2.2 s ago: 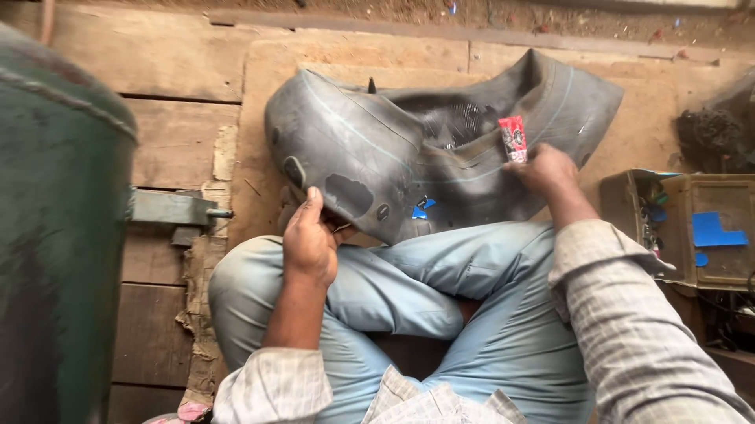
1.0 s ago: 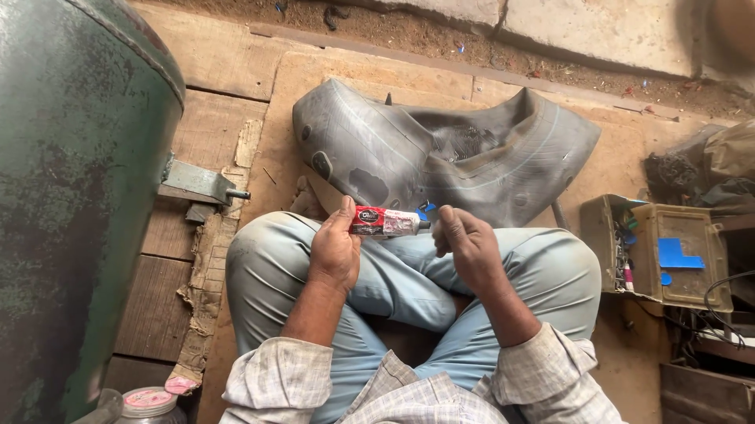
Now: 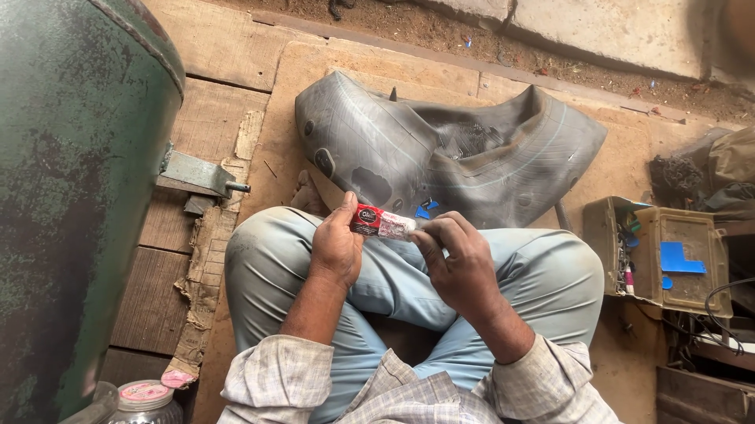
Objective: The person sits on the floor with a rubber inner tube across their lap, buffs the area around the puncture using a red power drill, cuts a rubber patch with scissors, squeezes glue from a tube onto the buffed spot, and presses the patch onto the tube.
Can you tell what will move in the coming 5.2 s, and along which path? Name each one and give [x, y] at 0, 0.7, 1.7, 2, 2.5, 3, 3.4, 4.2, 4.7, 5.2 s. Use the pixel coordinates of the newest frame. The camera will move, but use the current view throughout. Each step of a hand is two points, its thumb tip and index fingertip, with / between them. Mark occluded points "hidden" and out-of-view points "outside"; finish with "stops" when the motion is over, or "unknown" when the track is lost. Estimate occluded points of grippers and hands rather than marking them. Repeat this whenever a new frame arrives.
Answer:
red and silver glue tube: [382, 223] [391, 242] [429, 178] [431, 177] [437, 172] [428, 174] [425, 175] [415, 162] [426, 162] [421, 168]
left hand: [342, 195]/[363, 198] [364, 200]/[377, 210] [361, 194]/[374, 194] stops
right hand: [412, 236]/[421, 232] [400, 222]/[399, 235] [425, 179]/[425, 178] [425, 180]/[426, 176] [433, 172]/[433, 170] [423, 175]/[423, 173] [420, 174]/[420, 172] [411, 160]/[412, 161] [422, 160]/[422, 160] [416, 167]/[415, 166]

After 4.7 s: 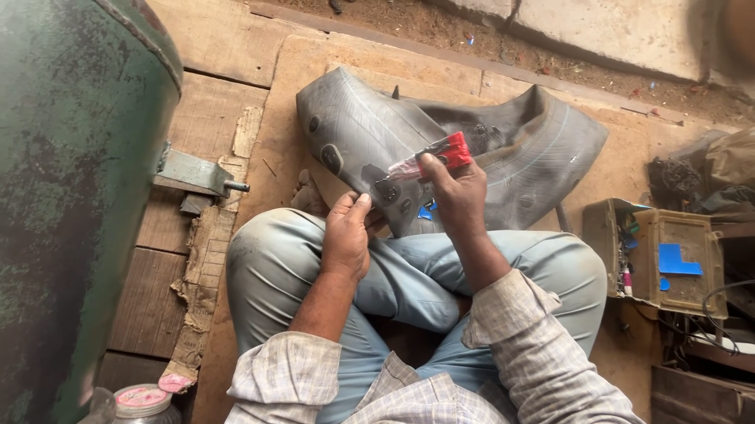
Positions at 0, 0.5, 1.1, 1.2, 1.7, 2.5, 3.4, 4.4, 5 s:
red and silver glue tube: [429, 159] [424, 166] [404, 151] [408, 147] [415, 146] [415, 156] [499, 148] [369, 223] [380, 223]
small black glue cap: hidden hidden hidden hidden hidden hidden hidden [423, 263] [426, 229]
left hand: [365, 194]/[378, 194] [363, 192]/[376, 188] [364, 193]/[377, 183] [365, 193]/[378, 183] [364, 193]/[377, 183] [364, 193]/[378, 183] [365, 194]/[376, 185] [392, 226]/[368, 185] [393, 232]/[356, 183]
right hand: [426, 157]/[425, 157] [419, 164]/[418, 164] [401, 149]/[402, 149] [400, 147]/[402, 147] [407, 145]/[409, 146] [409, 154]/[409, 154] [519, 153]/[494, 151] [432, 256]/[425, 247] [436, 228]/[432, 215]

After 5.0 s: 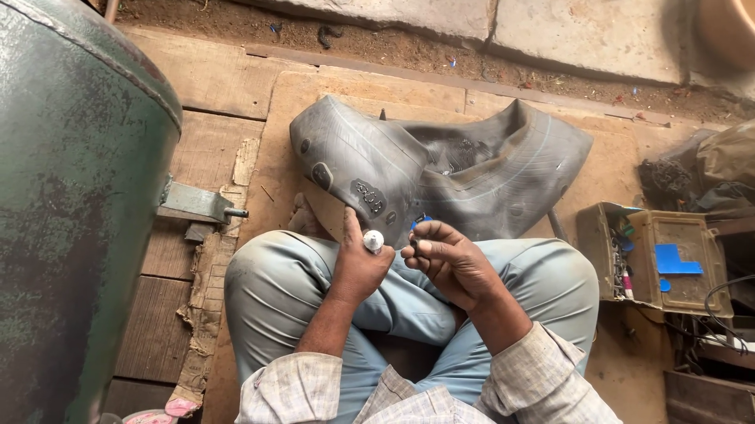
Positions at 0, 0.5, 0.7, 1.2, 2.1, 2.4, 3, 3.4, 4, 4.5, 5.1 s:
red and silver glue tube: [373, 241] [373, 244] [372, 246] hidden hidden [384, 237] [462, 213] [419, 206] [411, 211] [407, 210] [411, 205]
small black glue cap: [415, 245] hidden hidden hidden hidden hidden [415, 221] hidden hidden hidden hidden
left hand: [385, 250]/[347, 205] [386, 243]/[345, 206] [387, 241]/[346, 207] [391, 243]/[352, 211] [397, 246]/[365, 210] [401, 246]/[350, 208] [352, 215]/[350, 219] [363, 220]/[367, 205] stops
right hand: [424, 243]/[420, 231] [381, 242]/[365, 218] [376, 246]/[359, 226] [367, 241]/[363, 225] [373, 244]/[366, 212] [379, 245]/[395, 231] [430, 228]/[433, 209] [393, 218]/[398, 208] [388, 219]/[391, 202] stops

